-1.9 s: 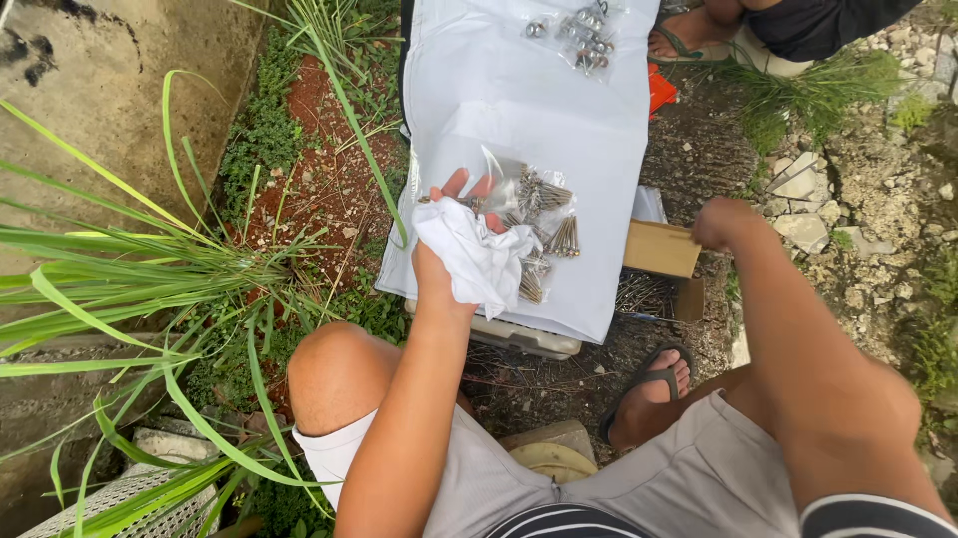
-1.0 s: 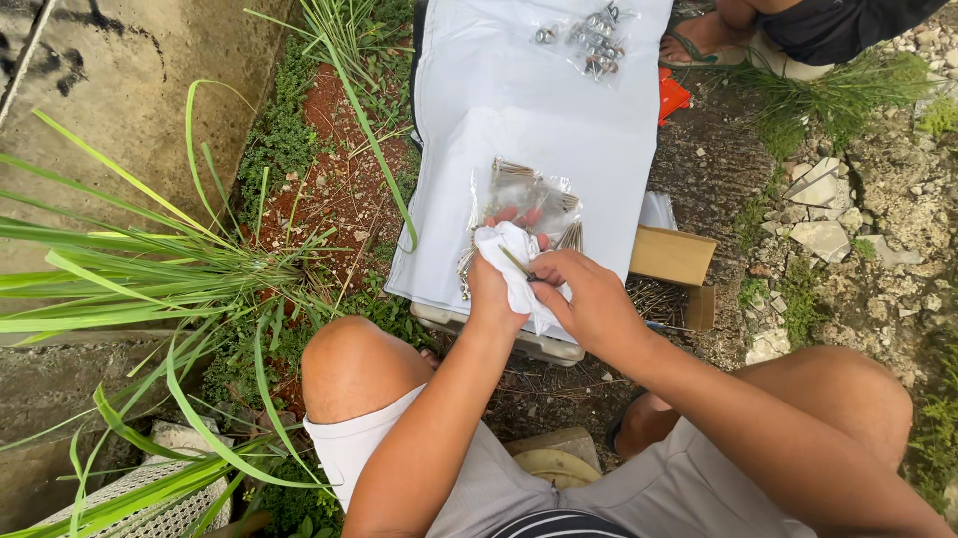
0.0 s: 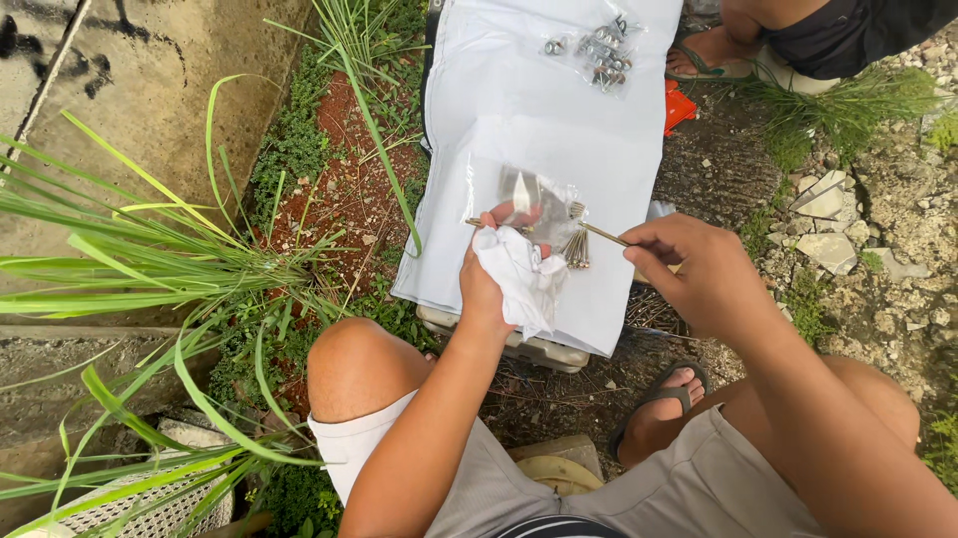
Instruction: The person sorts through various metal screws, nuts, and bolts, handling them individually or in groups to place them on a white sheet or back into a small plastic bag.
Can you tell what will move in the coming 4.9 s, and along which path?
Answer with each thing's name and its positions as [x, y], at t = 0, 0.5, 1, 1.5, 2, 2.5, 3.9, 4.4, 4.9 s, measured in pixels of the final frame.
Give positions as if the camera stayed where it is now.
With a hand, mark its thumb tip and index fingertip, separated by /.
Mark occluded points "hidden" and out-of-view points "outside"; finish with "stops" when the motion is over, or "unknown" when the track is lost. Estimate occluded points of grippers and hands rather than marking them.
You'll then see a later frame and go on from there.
white cloth rag: [519, 276] [557, 301] [549, 302] [542, 292] [532, 281] [540, 282] [536, 269] [529, 270] [524, 270]
open clear plastic bag of long screws: [516, 209] [556, 223] [551, 225] [548, 218] [538, 212] [547, 213] [534, 204] [536, 207] [544, 211]
long metal screw: [605, 235] [603, 245] [571, 251] hidden hidden hidden hidden hidden hidden
long metal screw: hidden hidden hidden hidden hidden hidden [666, 169] [533, 268] [538, 265]
left hand: [489, 219]/[515, 218] [547, 244]/[567, 250] [543, 243]/[563, 250] [538, 232]/[557, 230] [517, 230]/[539, 222] [528, 227]/[552, 225] [512, 225]/[535, 220] [509, 228]/[533, 219] [516, 240]/[530, 234]
right hand: [637, 258]/[628, 251] [607, 258]/[603, 244] [588, 265]/[588, 255] [599, 256]/[604, 264] [661, 277]/[678, 280] [645, 316]/[657, 309] [715, 193]/[696, 186] [577, 305]/[552, 288] [578, 312]/[554, 280]

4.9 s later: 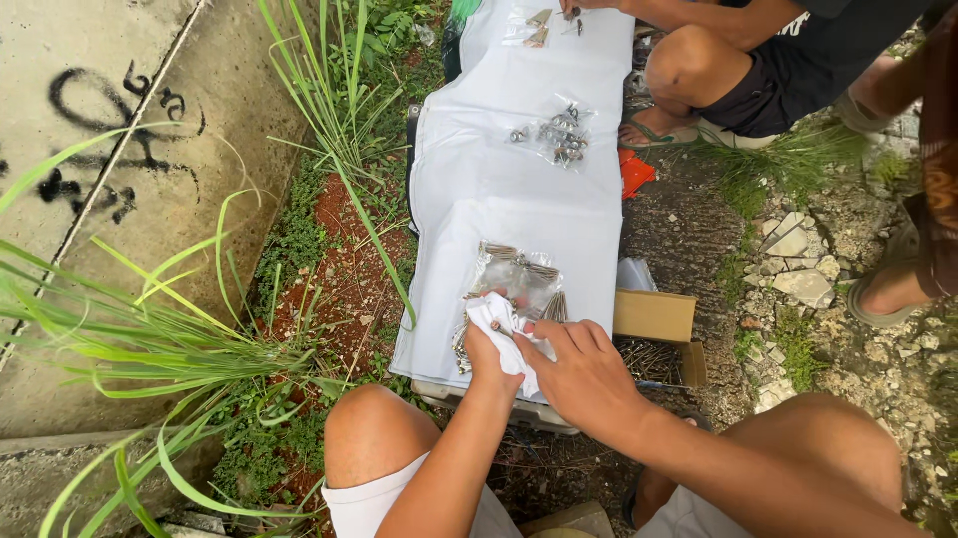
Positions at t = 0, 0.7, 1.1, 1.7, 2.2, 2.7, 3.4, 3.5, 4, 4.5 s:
white cloth rag: [501, 336] [546, 367] [564, 373] [495, 341] [444, 323] [483, 329] [525, 354] [526, 354] [519, 347] [536, 364]
open clear plastic bag of long screws: [513, 281] [534, 294] [536, 297] [500, 283] [410, 267] [464, 270] [517, 289] [520, 289] [507, 280] [517, 287]
long metal screw: [506, 332] hidden hidden [524, 354] [562, 272] [512, 341] [547, 286] [540, 284] [556, 289] [540, 300]
left hand: [491, 309]/[503, 303] [533, 316]/[550, 327] [539, 320]/[553, 334] [473, 301]/[491, 296] [400, 290]/[417, 278] [446, 289]/[468, 282] [508, 303]/[523, 290] [508, 301]/[522, 287] [497, 296]/[514, 281] [528, 314]/[530, 335]
right hand: [549, 372]/[521, 344] [541, 350]/[538, 343] [558, 346]/[547, 337] [526, 369]/[519, 352] [594, 303]/[588, 283] [538, 367]/[522, 356] [571, 307]/[573, 296] [570, 307]/[570, 300] [586, 308]/[591, 298] [564, 309]/[561, 299]

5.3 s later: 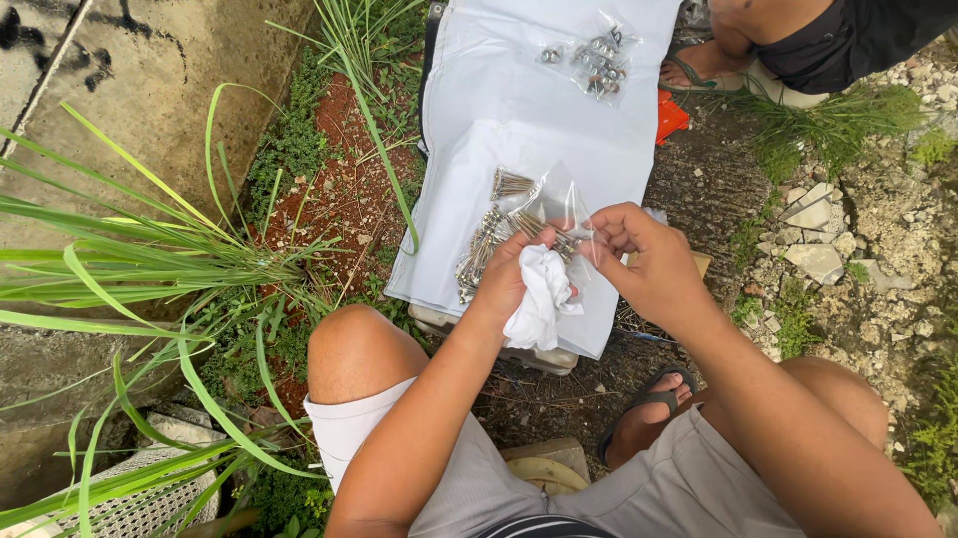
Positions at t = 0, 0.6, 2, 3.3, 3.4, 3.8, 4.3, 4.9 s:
white cloth rag: [540, 296] [518, 289] [429, 250] [415, 249] [411, 249] [401, 252] [407, 252] [410, 249]
open clear plastic bag of long screws: [549, 215] [537, 209] [405, 175] [386, 171] [382, 169] [366, 173] stops
small clear packet of screws: [510, 184] [510, 184] [510, 184] [510, 184] [510, 184] [510, 184] [494, 184] [484, 184]
left hand: [551, 247]/[555, 252] [539, 237]/[549, 235] [415, 192]/[434, 186] [398, 190]/[414, 186] [392, 188]/[408, 186] [377, 192]/[395, 189] [382, 192]/[400, 188] [389, 191]/[404, 187]
right hand: [594, 252]/[594, 237] [561, 264]/[573, 241] [510, 246]/[529, 211] [502, 224]/[517, 220] [480, 222]/[494, 231] [451, 228]/[478, 227] [502, 200]/[512, 192] [526, 210]/[531, 183]

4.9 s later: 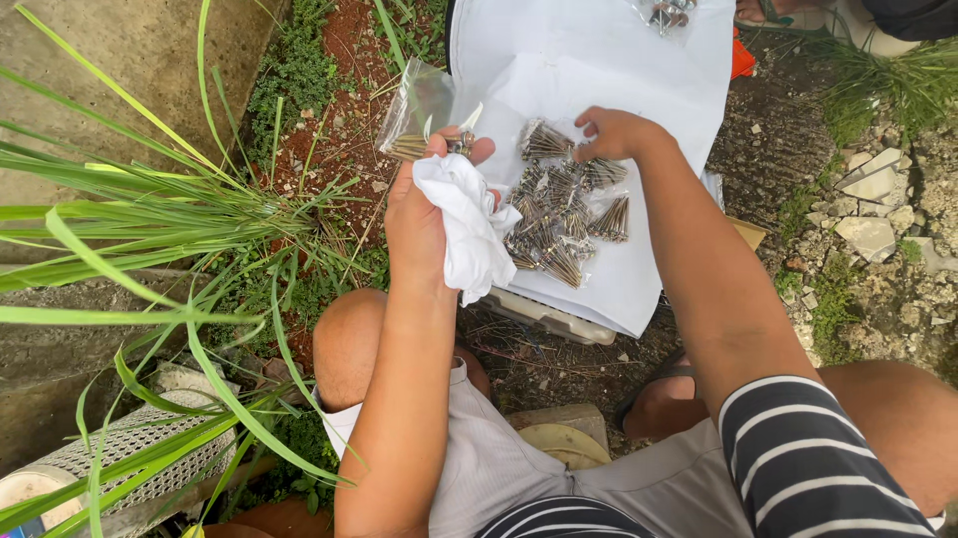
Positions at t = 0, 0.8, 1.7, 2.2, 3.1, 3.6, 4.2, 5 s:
white cloth rag: [467, 223] [475, 221] [490, 223] [492, 223] [488, 222] stops
open clear plastic bag of long screws: [427, 124] [434, 124] [452, 127] [452, 128] [446, 127] stops
small clear packet of screws: [611, 220] [611, 220] [614, 208] [600, 206] [601, 198] [621, 204] stops
small clear packet of screws: [561, 263] [561, 263] [561, 263] [561, 263] [561, 263] [561, 263] [561, 263] [572, 244]
left hand: [446, 150]/[463, 146] [454, 147]/[470, 145] [471, 150]/[482, 156] [471, 152]/[488, 149] [466, 151]/[482, 146] [463, 150]/[479, 145] [458, 150]/[473, 143] [450, 150]/[464, 142]
right hand: [576, 167]/[581, 134] [581, 162]/[600, 124] [604, 226]/[635, 213] [592, 235]/[604, 201] [594, 235]/[618, 187] [563, 208]/[550, 175] [544, 198]/[551, 165] [563, 272]/[596, 226]

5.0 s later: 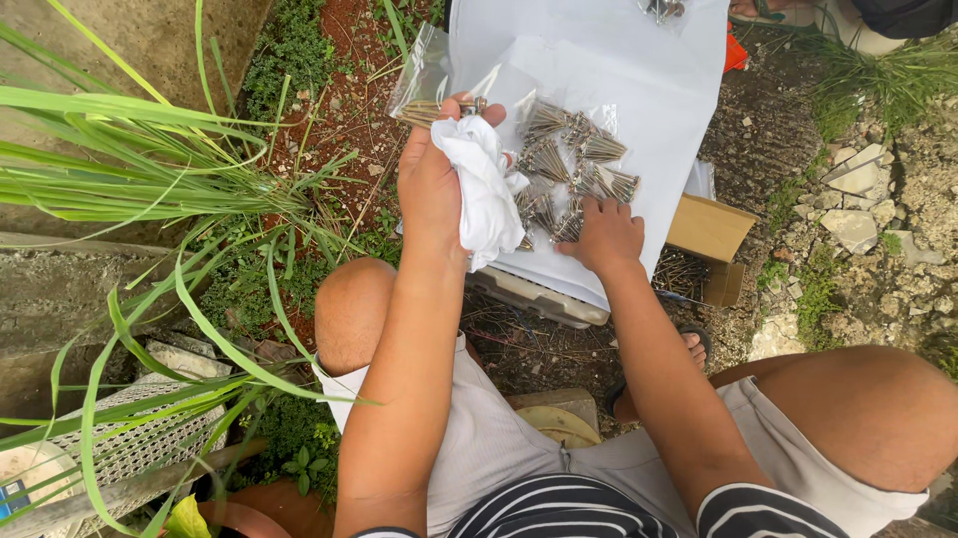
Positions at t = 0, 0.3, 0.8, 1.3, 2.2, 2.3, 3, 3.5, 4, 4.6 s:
white cloth rag: [482, 188] [481, 187] [480, 184] [481, 185] [485, 188] [486, 189] [524, 223] [585, 257] [591, 257] [538, 235]
open clear plastic bag of long screws: [440, 90] [440, 91] [433, 93] [436, 94] [444, 92] [445, 91] [560, 142] [629, 171] [621, 180] [569, 158]
small clear packet of screws: [566, 226] [533, 208] hidden hidden hidden hidden hidden hidden hidden hidden
left hand: [451, 115]/[465, 109] [454, 113]/[468, 108] [449, 113]/[463, 108] [451, 115]/[465, 110] [457, 116]/[472, 109] [458, 117]/[471, 109] [519, 143]/[557, 122] [607, 178]/[608, 203] [595, 195]/[598, 217] [520, 171]/[568, 149]
right hand: [556, 253]/[590, 209] [527, 231]/[532, 185] [524, 222]/[535, 188] [519, 231]/[538, 184] [527, 232]/[547, 184] [520, 245]/[538, 196] [691, 121]/[677, 112] [683, 255]/[684, 263] [662, 277]/[673, 270] [676, 285]/[672, 297]

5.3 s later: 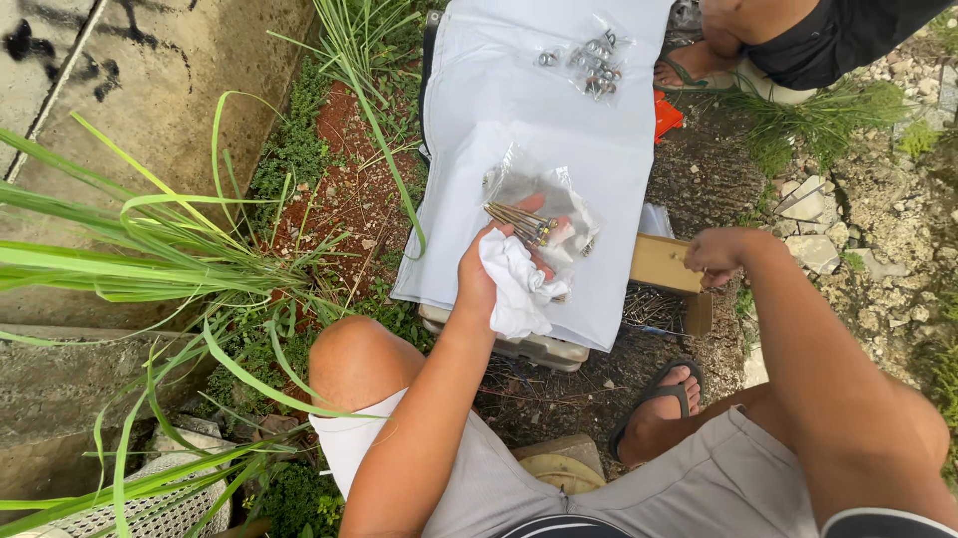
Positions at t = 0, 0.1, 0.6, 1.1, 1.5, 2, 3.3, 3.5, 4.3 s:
white cloth rag: [515, 284] [516, 285] [534, 279] [510, 267] [521, 268] [525, 268] [551, 297] [548, 297] [561, 306]
open clear plastic bag of long screws: [534, 214] [533, 214] [532, 207] [499, 200] [523, 201] [507, 200] [560, 217] [556, 221] [574, 231]
long metal screw: hidden hidden [612, 254] [551, 273] [529, 279] [569, 247] [604, 216] [595, 223] [599, 245]
left hand: [520, 232]/[528, 222] [523, 236]/[528, 223] [520, 232]/[533, 209] [463, 212]/[502, 226] [505, 224]/[517, 207] [497, 219]/[505, 199] [546, 240]/[561, 250] [547, 232]/[549, 263] [566, 259]/[576, 254]
right hand: [692, 275]/[693, 280] [680, 242]/[675, 238] [639, 247]/[629, 233] [567, 295]/[568, 281] [559, 289]/[559, 283] [570, 292]/[587, 285] [629, 244]/[629, 235] [627, 249]/[626, 238] [624, 264]/[619, 242]

